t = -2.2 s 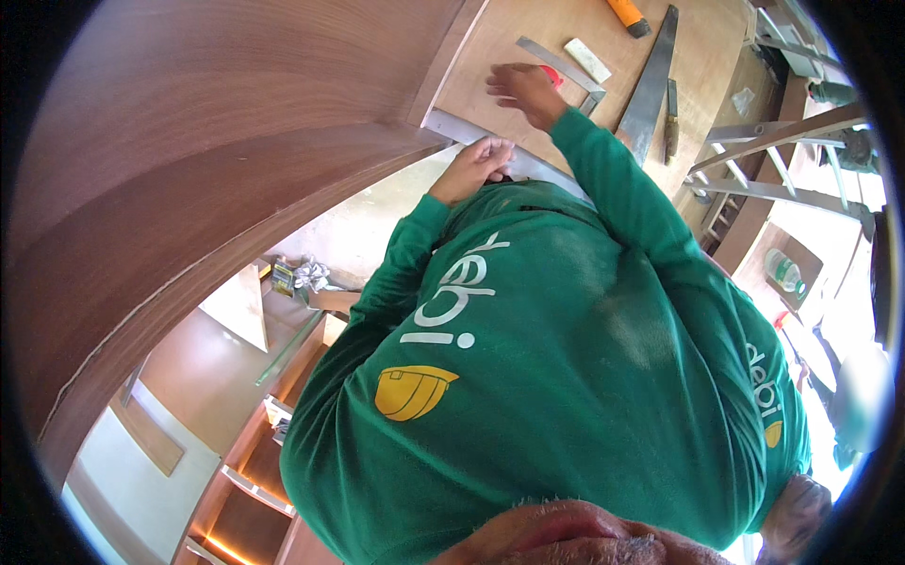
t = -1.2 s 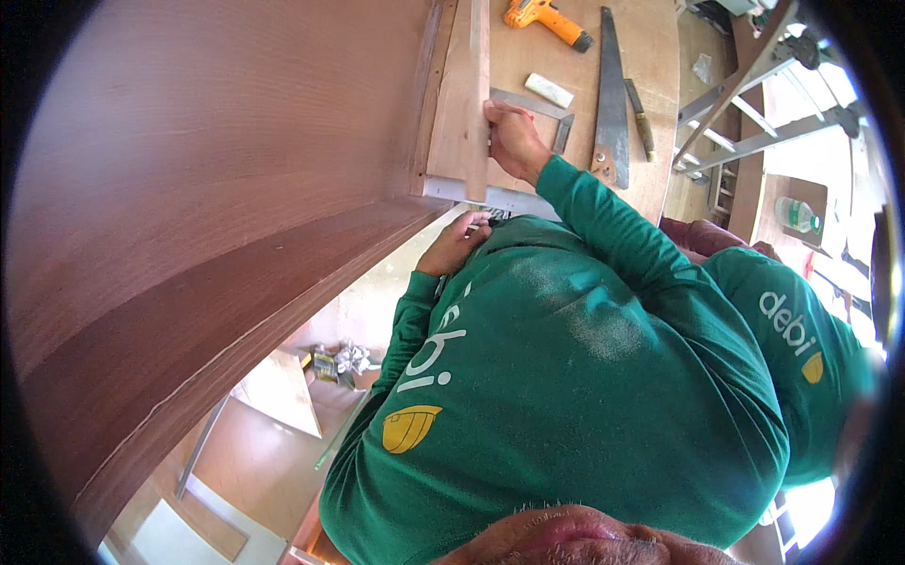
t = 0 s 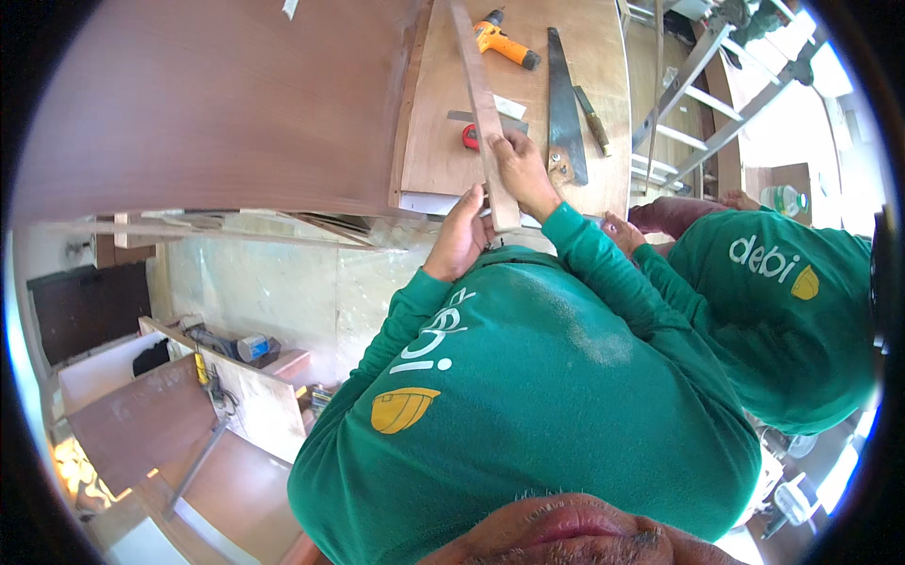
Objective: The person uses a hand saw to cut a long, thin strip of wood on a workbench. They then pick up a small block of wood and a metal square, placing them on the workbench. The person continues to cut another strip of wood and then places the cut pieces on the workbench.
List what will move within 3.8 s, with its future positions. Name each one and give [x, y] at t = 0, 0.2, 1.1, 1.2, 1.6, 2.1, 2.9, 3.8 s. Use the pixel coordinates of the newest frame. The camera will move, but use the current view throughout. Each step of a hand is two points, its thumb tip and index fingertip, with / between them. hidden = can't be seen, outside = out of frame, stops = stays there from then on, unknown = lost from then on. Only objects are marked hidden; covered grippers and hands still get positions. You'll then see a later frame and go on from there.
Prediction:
long plywood strip: [482, 106] [505, 121] [572, 237] [552, 259] [439, 310] [351, 363] [416, 149] [417, 103]
left hand: [482, 192]/[490, 180] [505, 206]/[468, 160] [528, 179]/[548, 163] [532, 241]/[555, 225] [419, 354]/[427, 328] [289, 399]/[274, 374] [403, 298]/[390, 285] [426, 265]/[396, 250]
right hand: [496, 136]/[489, 140] [518, 158]/[513, 159] [629, 390]/[630, 373] [624, 390]/[624, 375] [584, 327]/[584, 310] [506, 332]/[512, 304] [423, 214]/[436, 208] [405, 115]/[412, 117]

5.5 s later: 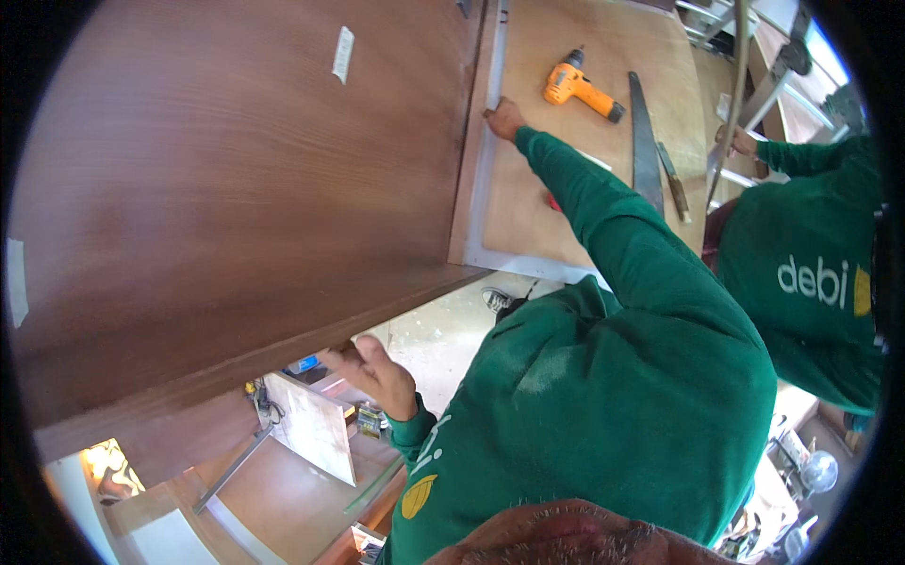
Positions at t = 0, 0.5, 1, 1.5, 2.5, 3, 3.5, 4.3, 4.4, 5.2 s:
long plywood strip: [477, 120] [471, 119] [474, 100] [470, 160] stops
left hand: [366, 335]/[333, 315] [311, 393]/[281, 374] [310, 349]/[273, 334] [307, 349]/[256, 338] [324, 329]/[197, 309] [345, 326]/[214, 310] [390, 272]/[259, 288] outside outside outside
right hand: [482, 114]/[495, 104] [479, 89]/[482, 84] [481, 80]/[487, 80] [528, 244]/[521, 233] [454, 244]/[460, 243] [470, 237]/[480, 250] [596, 357]/[594, 361] [609, 369]/[611, 368] [613, 365]/[615, 364] [603, 370]/[603, 369]

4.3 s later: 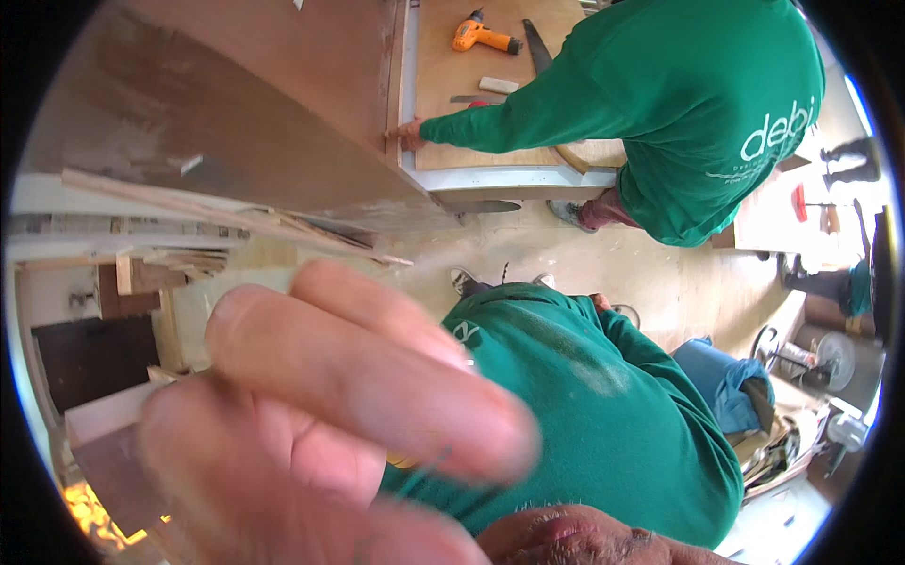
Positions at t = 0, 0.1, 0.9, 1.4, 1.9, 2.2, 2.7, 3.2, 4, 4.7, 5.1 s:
long plywood strip: [394, 85] [394, 85] [394, 85] [394, 85] [394, 85] [394, 85] [394, 85] [394, 85] [545, 92] [504, 93] [464, 58]
left hand: outside outside [225, 391]/[185, 280] [271, 43]/[163, 64] [263, 36]/[171, 46] [265, 40]/[181, 45] [269, 47]/[198, 43] [270, 43]/[201, 45] [281, 59]/[211, 56] [520, 166]/[528, 167] [453, 80]/[473, 81]
right hand: [576, 300]/[577, 301] [579, 296]/[580, 297] [571, 306]/[570, 307] [551, 304]/[551, 305] [552, 312]/[552, 314] [554, 315]/[554, 319] [559, 322]/[561, 326] [579, 213]/[592, 195] [627, 199]/[636, 183] [537, 187]/[561, 166] [525, 138]/[516, 122]

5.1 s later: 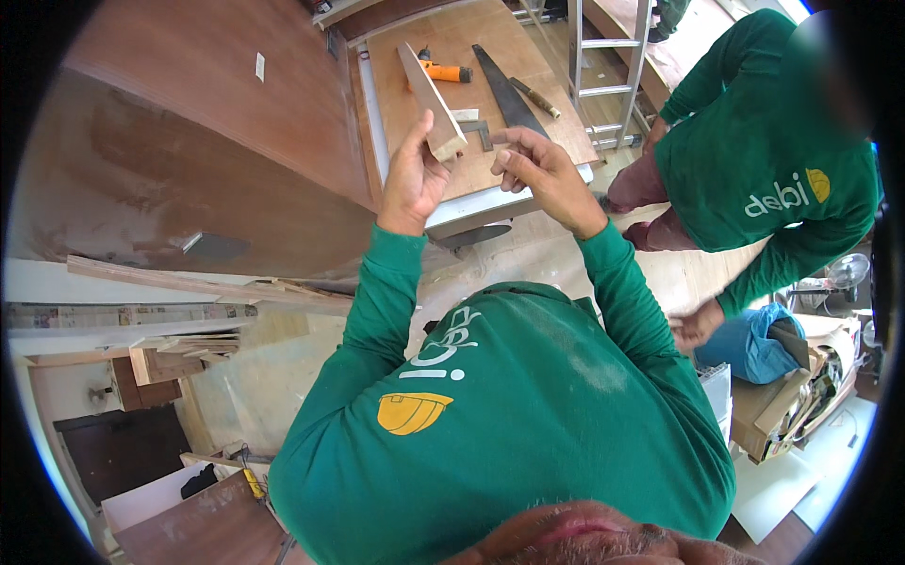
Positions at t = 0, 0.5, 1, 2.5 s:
long plywood strip: [428, 93] [408, 87] [391, 97] [385, 98]
left hand: [424, 116]/[442, 113] [403, 90]/[425, 90] [394, 94]/[418, 93] [421, 185]/[415, 170]
right hand: [502, 154]/[490, 142] [467, 137]/[449, 105] [453, 143]/[435, 114] [413, 124]/[413, 133]

